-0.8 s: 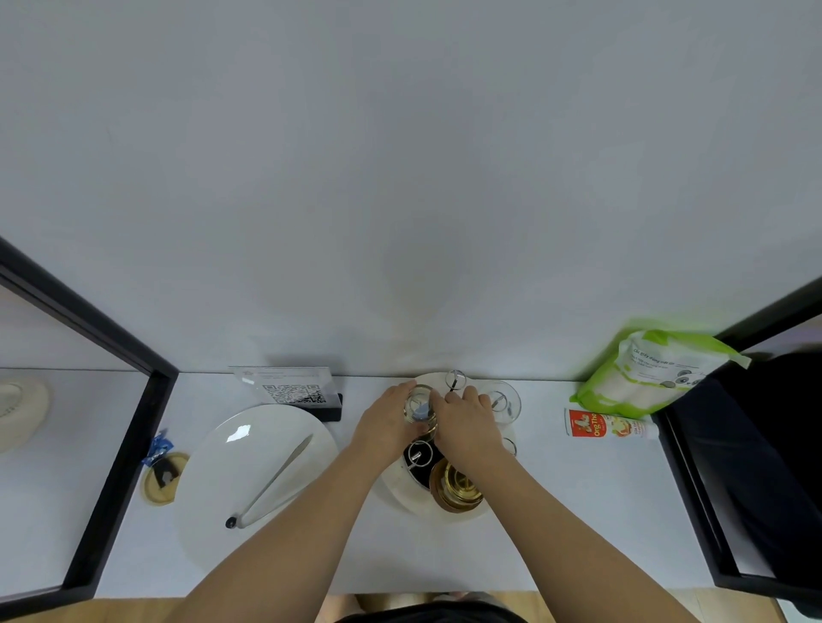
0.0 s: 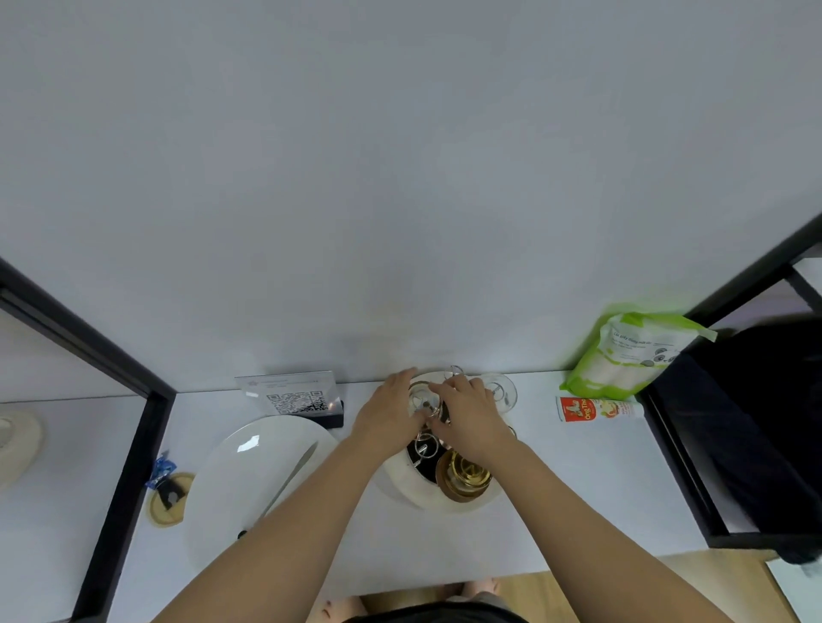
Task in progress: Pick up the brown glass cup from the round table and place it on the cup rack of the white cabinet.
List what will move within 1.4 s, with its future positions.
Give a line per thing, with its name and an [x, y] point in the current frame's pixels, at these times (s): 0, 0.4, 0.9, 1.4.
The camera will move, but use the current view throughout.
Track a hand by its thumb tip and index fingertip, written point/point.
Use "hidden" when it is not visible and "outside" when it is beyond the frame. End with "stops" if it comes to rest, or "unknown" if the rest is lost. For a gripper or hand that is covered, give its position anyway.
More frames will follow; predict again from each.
small glass cup: [425, 402] [420, 406] [448, 417] [511, 470]
left hand: [427, 406]/[416, 367] [420, 414]/[416, 380] [456, 423]/[445, 391] [505, 491]/[492, 450]
right hand: [428, 414]/[429, 381] [427, 426]/[433, 388] [465, 446]/[461, 404] [527, 485]/[510, 438]

